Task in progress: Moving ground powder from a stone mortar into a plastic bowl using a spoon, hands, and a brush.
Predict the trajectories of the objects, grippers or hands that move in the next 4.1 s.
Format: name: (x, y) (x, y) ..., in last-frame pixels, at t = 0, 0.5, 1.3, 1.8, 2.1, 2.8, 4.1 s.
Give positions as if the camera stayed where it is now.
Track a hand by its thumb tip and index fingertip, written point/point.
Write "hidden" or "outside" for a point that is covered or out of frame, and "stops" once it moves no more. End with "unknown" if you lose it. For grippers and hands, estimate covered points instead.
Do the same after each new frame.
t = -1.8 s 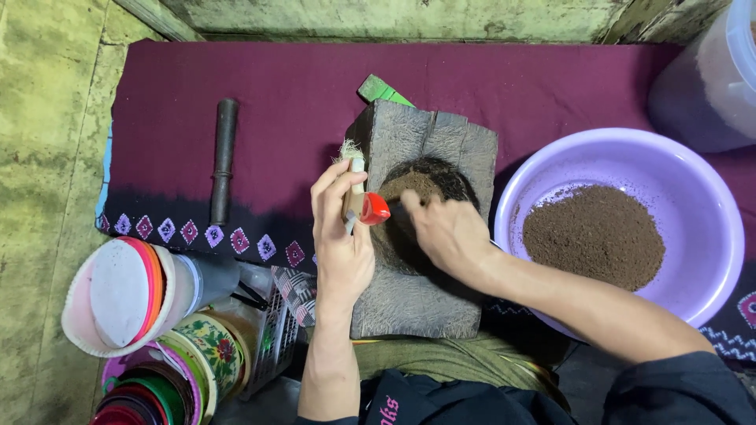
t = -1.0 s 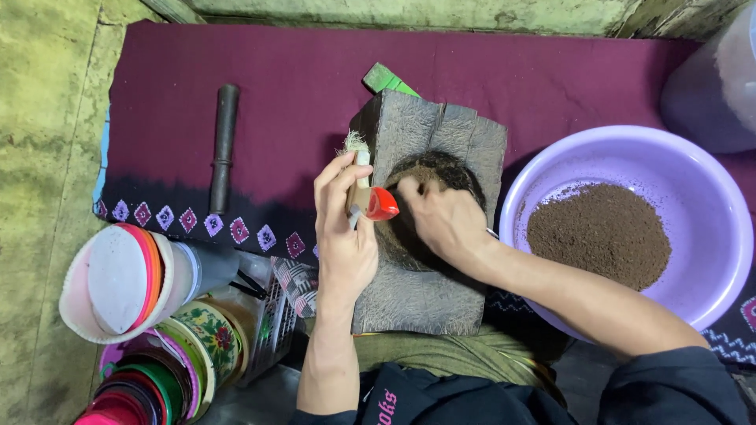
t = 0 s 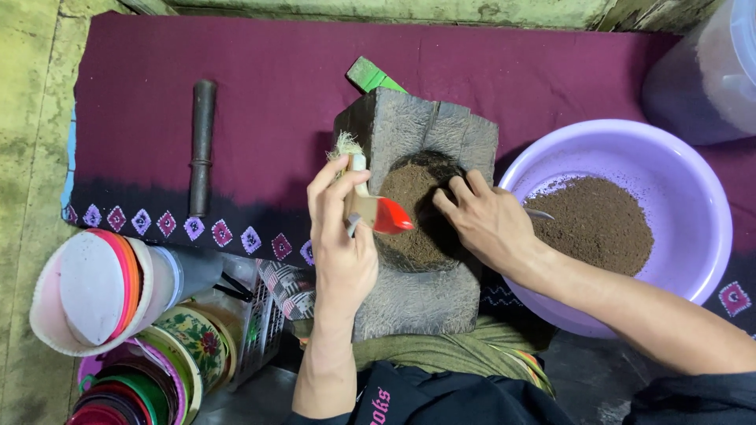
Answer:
red-tipped paintbrush: (363, 192) (382, 206) (426, 281) (467, 239) (464, 240) (338, 261) (359, 234)
metal spoon: (472, 203) (486, 240) (449, 227) (577, 218) (611, 223) (485, 196) (437, 222)
left hand: (349, 212)/(366, 175) (373, 224)/(389, 187) (451, 309)/(456, 275) (468, 258)/(451, 254) (465, 256)/(465, 233) (348, 277)/(318, 276) (376, 215)/(365, 201)
right hand: (464, 209)/(444, 192) (469, 243)/(459, 237) (465, 239)/(460, 232) (594, 226)/(588, 226) (636, 234)/(645, 237) (489, 197)/(472, 180) (440, 223)/(427, 215)

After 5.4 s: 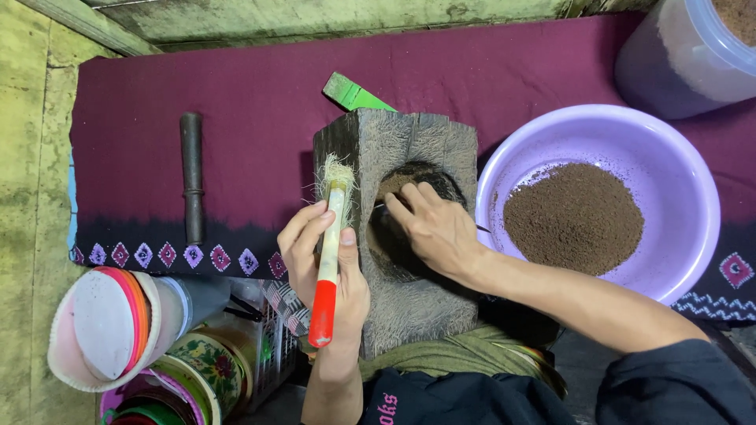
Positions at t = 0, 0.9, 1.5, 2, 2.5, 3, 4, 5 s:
red-tipped paintbrush: (331, 246) (329, 242) (320, 311) (461, 291) (482, 284) (377, 255) (354, 227) (352, 224)
metal spoon: (396, 204) (458, 214) (473, 217) (487, 220) (604, 207) (649, 219) (400, 197) (398, 184)
left hand: (345, 228)/(333, 215) (343, 227)/(329, 214) (356, 306)/(324, 273) (470, 302)/(454, 282) (470, 292)/(476, 271) (413, 252)/(402, 235) (361, 221)/(353, 212) (363, 219)/(353, 213)
right hand: (406, 210)/(393, 202) (452, 219)/(439, 207) (453, 258)/(445, 264) (499, 220)/(491, 216) (623, 216)/(623, 200) (673, 239)/(674, 218) (413, 207)/(399, 195) (425, 193)/(410, 177)

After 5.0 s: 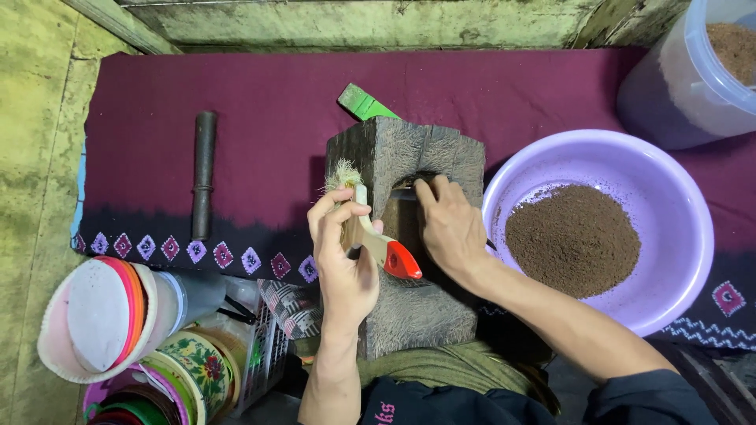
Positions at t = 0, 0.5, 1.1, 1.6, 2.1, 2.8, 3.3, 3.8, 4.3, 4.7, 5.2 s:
metal spoon: (408, 192) (408, 195) (408, 195) (409, 196) (408, 201) (412, 217) (410, 216) (414, 226) (408, 220) (410, 205) (403, 203)
right hand: (433, 203)/(420, 187) (437, 207)/(421, 190) (435, 207)/(422, 191) (435, 211)/(419, 193) (435, 214)/(419, 197) (438, 227)/(422, 212) (438, 227)/(422, 212) (438, 234)/(422, 221) (429, 227)/(416, 215) (431, 217)/(418, 203) (422, 211)/(417, 199)

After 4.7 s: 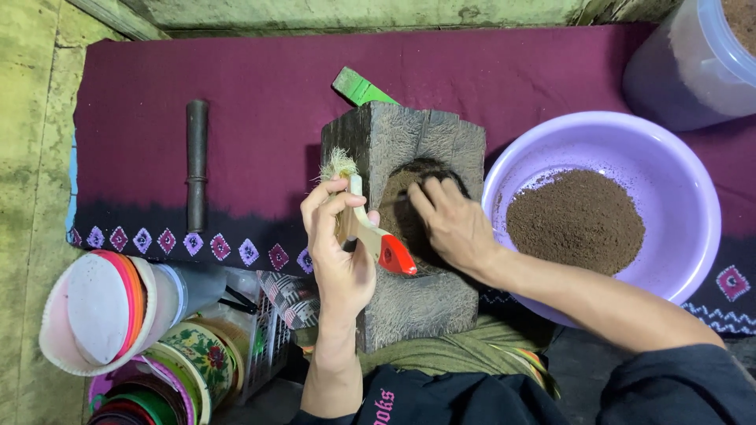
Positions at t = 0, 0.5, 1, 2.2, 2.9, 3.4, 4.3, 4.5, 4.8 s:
metal spoon: (408, 194) (400, 191) (405, 183) (407, 208) (404, 179) (407, 198) (402, 184) (402, 217) (404, 180)
right hand: (429, 205)/(415, 191) (419, 199)/(414, 187) (432, 184)/(420, 174) (415, 213)/(401, 199) (419, 191)/(411, 175) (412, 202)/(398, 192) (418, 191)/(412, 174) (418, 225)/(405, 213) (421, 188)/(413, 176)

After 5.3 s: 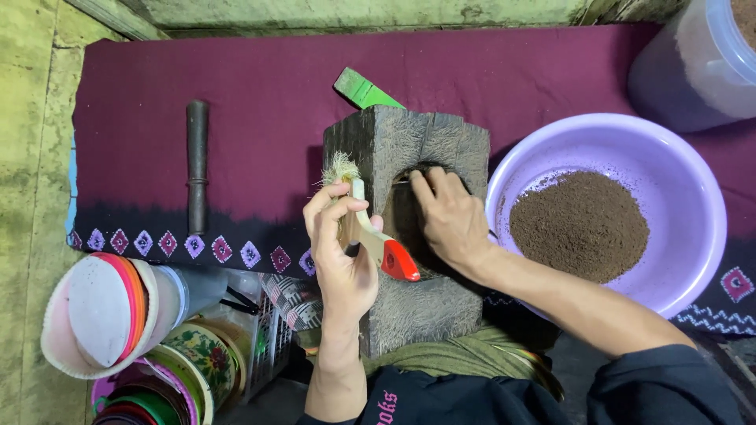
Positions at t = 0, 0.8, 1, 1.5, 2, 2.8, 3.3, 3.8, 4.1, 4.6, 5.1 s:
metal spoon: (406, 182) (404, 222) (401, 187) (398, 197) (398, 221) (404, 194) (401, 200) (405, 190) (413, 222) (446, 235) (480, 244)
right hand: (427, 193)/(417, 176) (417, 230)/(406, 215) (417, 199)/(410, 181) (412, 213)/(405, 196) (406, 225)/(404, 218) (417, 200)/(416, 192) (413, 215)/(404, 201) (416, 203)/(411, 183) (417, 233)/(410, 224) (445, 237)/(421, 230) (465, 237)/(451, 225)

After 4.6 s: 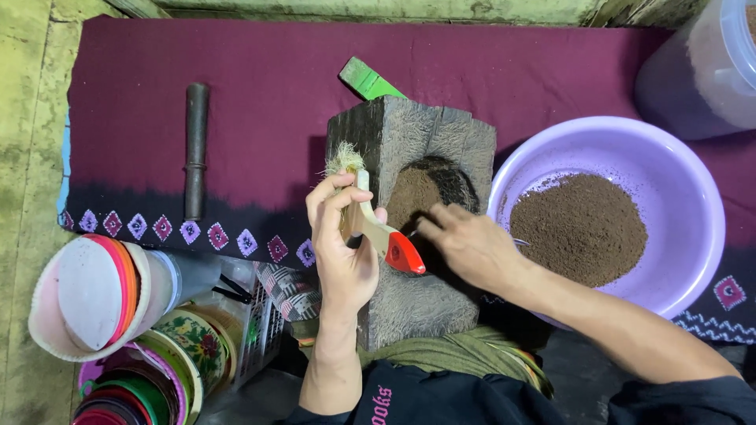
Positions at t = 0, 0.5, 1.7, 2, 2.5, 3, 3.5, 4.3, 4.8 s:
red-tipped paintbrush: (367, 211) (369, 214) (456, 306) (471, 230) (413, 242) (347, 284) (362, 210) (369, 216) (366, 217)
metal spoon: (449, 230) (482, 241) (480, 229) (584, 229) (628, 225) (487, 215) (411, 216) (460, 219) (446, 223)
left hand: (378, 205)/(367, 198) (379, 207)/(368, 200) (473, 328)/(474, 295) (471, 258)/(456, 250) (438, 246)/(425, 225) (363, 284)/(326, 278) (375, 216)/(367, 205) (370, 217)/(385, 209) (362, 226)/(383, 209)
right hand: (448, 232)/(423, 225) (468, 233)/(454, 220) (488, 236)/(491, 242) (591, 239)/(586, 243) (655, 241)/(652, 224) (506, 220)/(509, 206) (428, 221)/(406, 211) (458, 219)/(441, 212) (450, 223)/(429, 211)

